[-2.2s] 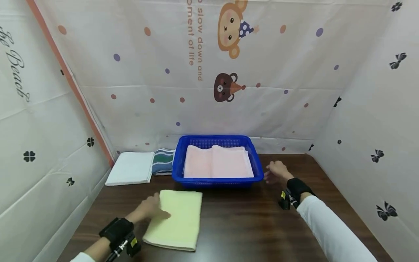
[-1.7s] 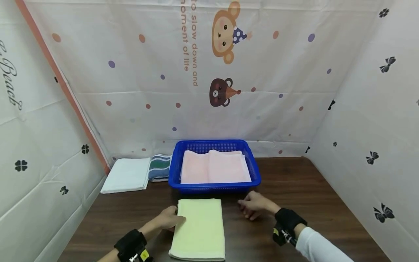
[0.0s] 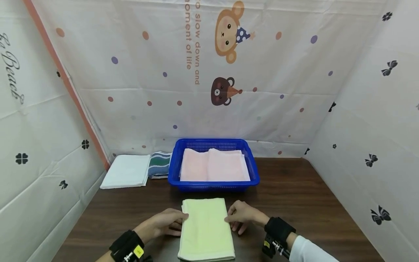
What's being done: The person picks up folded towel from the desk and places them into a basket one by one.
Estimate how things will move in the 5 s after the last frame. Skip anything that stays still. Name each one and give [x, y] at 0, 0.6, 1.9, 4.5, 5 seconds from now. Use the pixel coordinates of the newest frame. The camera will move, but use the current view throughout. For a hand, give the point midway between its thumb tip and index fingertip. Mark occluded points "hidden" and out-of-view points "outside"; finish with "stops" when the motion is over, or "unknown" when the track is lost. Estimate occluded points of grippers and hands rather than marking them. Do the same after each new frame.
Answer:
folded yellow towel: [206, 228] [204, 228] [194, 163] [201, 165] [201, 165]
blue and green striped towel: [159, 164] [159, 164] hidden [163, 167] [160, 192]
left hand: [190, 222] [186, 225] [176, 159] [158, 177] [150, 196]
right hand: [228, 225] [223, 223] [213, 158] [255, 167] [255, 164]

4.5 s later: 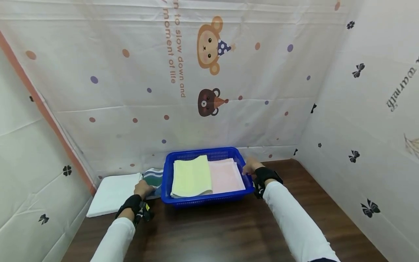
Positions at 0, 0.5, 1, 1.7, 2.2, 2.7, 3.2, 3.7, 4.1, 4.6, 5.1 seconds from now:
blue and green striped towel: [153, 180] [151, 208] [153, 236] [194, 238] [201, 238] [198, 239] [201, 239] [199, 229] [200, 224] [207, 206] [212, 183]
left hand: [148, 192] [140, 212] [143, 235] [182, 239] [188, 241] [187, 241] [190, 238] [189, 228] [190, 220] [196, 202] [201, 179]
right hand: [246, 175] [246, 172] [269, 192] [224, 237] [218, 241] [212, 241] [209, 235] [208, 223] [210, 215] [217, 199] [225, 175]

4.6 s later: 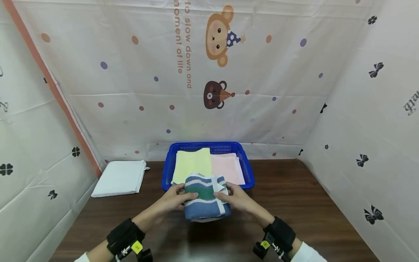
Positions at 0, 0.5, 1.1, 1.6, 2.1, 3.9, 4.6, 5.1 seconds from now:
blue and green striped towel: [206, 197] [212, 176] [220, 162] [223, 168] stops
folded white towel: [120, 178] [120, 178] [120, 178] [120, 178] [120, 178] [129, 213] [128, 225] [147, 239]
left hand: [195, 193] [202, 171] [210, 158] [213, 165] [164, 157] [122, 217] [122, 215] [142, 229]
right hand: [217, 191] [226, 169] [233, 157] [237, 162] [238, 168] [235, 158] [231, 215] [231, 223]

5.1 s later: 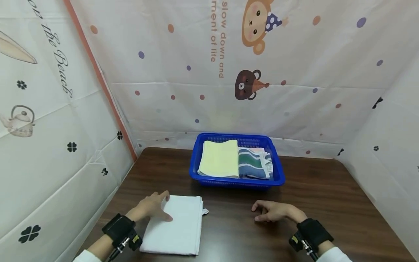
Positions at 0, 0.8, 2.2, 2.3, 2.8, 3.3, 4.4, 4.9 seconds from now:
folded white towel: [175, 224] [219, 227] [221, 225] [220, 225] [216, 221] [212, 217] [213, 202] [218, 200]
left hand: [170, 213] [208, 217] [201, 223] [201, 224] [198, 216] [195, 206] [194, 191] [198, 184]
right hand: [257, 219] [250, 224] [240, 220] [239, 221] [236, 216] [235, 213] [239, 195] [244, 193]

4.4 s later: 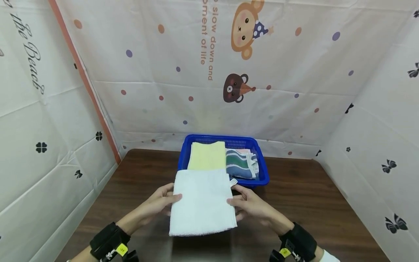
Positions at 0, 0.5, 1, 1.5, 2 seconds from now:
folded white towel: [203, 202] [208, 200] [208, 185] [207, 154] hidden
left hand: [183, 192] [187, 185] [187, 173] [188, 145] unknown
right hand: [228, 194] [233, 192] [234, 180] [232, 152] unknown

